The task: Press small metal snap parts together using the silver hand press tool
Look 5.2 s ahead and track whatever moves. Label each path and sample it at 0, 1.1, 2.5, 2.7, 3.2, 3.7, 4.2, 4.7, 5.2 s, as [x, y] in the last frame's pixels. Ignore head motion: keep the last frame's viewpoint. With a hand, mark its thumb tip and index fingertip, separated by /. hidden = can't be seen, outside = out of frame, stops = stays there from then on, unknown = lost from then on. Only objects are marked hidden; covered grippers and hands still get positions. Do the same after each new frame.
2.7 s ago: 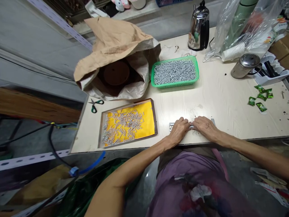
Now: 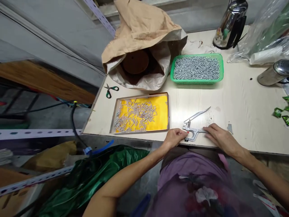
silver hand press tool: [193, 127] [194, 129] [201, 119] [191, 120] [194, 115] [191, 122] [192, 119] [193, 122] [195, 122]
left hand: [190, 133]/[186, 136] [188, 136]/[187, 140] [203, 124]/[204, 116] [208, 136]/[209, 126] [201, 145]/[201, 142] [155, 111]/[155, 113] [158, 114]/[160, 116] [183, 126]/[183, 128] [184, 130]/[184, 132]
right hand: [206, 133]/[202, 131] [203, 132]/[200, 115] [207, 122]/[206, 115] [209, 112]/[208, 111] [183, 125]/[185, 128] [184, 69]/[181, 70] [201, 119]/[197, 118] [204, 126]/[203, 130] [203, 129]/[201, 126]

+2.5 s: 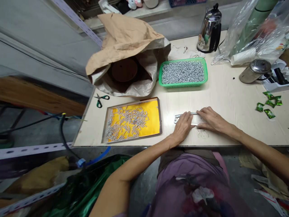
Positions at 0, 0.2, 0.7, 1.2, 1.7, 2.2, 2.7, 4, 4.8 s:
silver hand press tool: [191, 119] [182, 122] [184, 117] [180, 124] [181, 121] [183, 123] [185, 123] [192, 120] [193, 119]
left hand: [194, 124]/[194, 117] [200, 135]/[200, 126] [193, 145]/[193, 142] [146, 116]/[146, 119] [148, 119]/[151, 121] [175, 128]/[175, 130] [176, 132]/[177, 134] [191, 127]/[193, 115] [193, 124]/[193, 117]
right hand: [196, 122]/[196, 116] [198, 112]/[197, 112] [175, 127]/[177, 130] [168, 74]/[166, 75] [189, 119]/[187, 119] [195, 127]/[194, 130] [194, 129]/[192, 127] [195, 128]/[193, 116] [196, 122]/[195, 117]

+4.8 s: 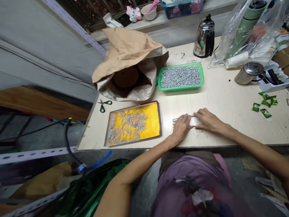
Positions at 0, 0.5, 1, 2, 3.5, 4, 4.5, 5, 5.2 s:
silver hand press tool: [191, 121] [178, 126] [178, 132] [181, 127] [182, 128] [186, 125] [192, 126] [191, 125] [180, 127]
small metal snap part: hidden hidden hidden [165, 125] [177, 136] hidden hidden hidden hidden
left hand: [191, 126]/[191, 119] [202, 141]/[200, 130] [151, 118]/[154, 119] [163, 124]/[162, 125] [176, 136]/[177, 138] [186, 132]/[185, 125] [192, 131]/[193, 122] [192, 129]/[192, 122] [197, 136]/[197, 126]
right hand: [194, 124]/[194, 119] [185, 118]/[184, 119] [168, 122]/[168, 125] [185, 130]/[186, 129] [190, 132]/[186, 112] [193, 128]/[191, 121] [197, 129]/[194, 122] [196, 128]/[194, 121] [195, 124]/[193, 117]

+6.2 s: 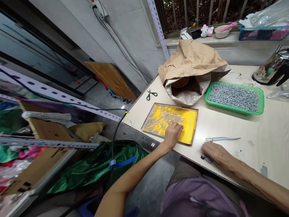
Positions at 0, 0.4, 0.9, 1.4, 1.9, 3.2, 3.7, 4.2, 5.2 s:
silver hand press tool: [213, 146] [214, 151] [214, 151] [215, 150] [218, 149] [217, 149] [227, 150] [229, 153] [218, 145]
small metal snap part: hidden hidden hidden [207, 150] [211, 155] [209, 157] hidden hidden hidden
left hand: [183, 128]/[184, 129] [182, 124]/[182, 125] [191, 127]/[190, 128] [210, 151]/[205, 150] [215, 154]/[208, 156] [212, 157]/[208, 160] [224, 157]/[229, 145] [225, 153]/[225, 151] [205, 160]/[205, 158]
right hand: [206, 148]/[203, 153] [265, 142]/[260, 139] [273, 109]/[265, 107] [226, 159]/[225, 159] [234, 157]/[231, 161] [230, 157]/[229, 144] [230, 158]/[230, 146] [232, 152]/[232, 155] [210, 155]/[210, 159]

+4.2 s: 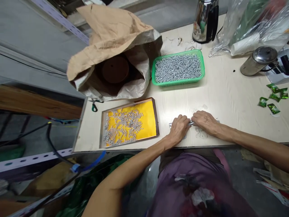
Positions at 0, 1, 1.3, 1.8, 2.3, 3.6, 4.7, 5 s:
silver hand press tool: [190, 124] [178, 122] [172, 133] [172, 133] [180, 128] [181, 128] [190, 123] [179, 128]
left hand: [189, 125]/[188, 123] [168, 143]/[170, 140] [141, 114]/[141, 116] [139, 113]/[142, 115] [177, 132]/[174, 135] [176, 136]/[175, 140] [191, 128]/[192, 120] [201, 144]/[199, 129]
right hand: [193, 121]/[194, 124] [176, 134]/[177, 137] [166, 115]/[166, 118] [177, 85]/[175, 84] [194, 129]/[193, 133] [193, 129]/[191, 117] [195, 126]/[192, 120] [192, 112]/[193, 112]

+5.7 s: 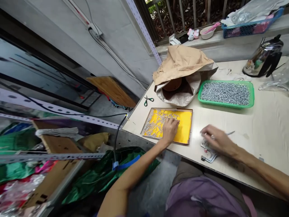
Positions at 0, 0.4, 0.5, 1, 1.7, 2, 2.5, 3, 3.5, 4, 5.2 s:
silver hand press tool: [210, 151] [210, 151] [210, 151] [214, 148] [215, 148] [214, 148] [214, 149] [226, 150] [227, 151] [213, 149] [217, 151]
small metal snap part: hidden hidden hidden [204, 148] [204, 155] [204, 155] [204, 155] hidden hidden hidden hidden
left hand: [178, 123]/[180, 123] [176, 117]/[178, 119] [176, 116]/[178, 119] [204, 145]/[201, 148] [206, 155]/[203, 157] [204, 155]/[202, 158] [204, 153]/[202, 156] [224, 157]/[228, 145] [224, 154]/[226, 146] [231, 175]/[236, 164] [174, 120]/[177, 121]
right hand: [205, 133]/[203, 134] [235, 85]/[232, 85] [233, 96]/[229, 96] [227, 157]/[224, 158] [232, 159]/[226, 162] [223, 161]/[222, 141] [225, 156]/[225, 146] [227, 157]/[226, 145] [228, 153]/[228, 149] [223, 138]/[219, 140] [239, 127]/[231, 124]

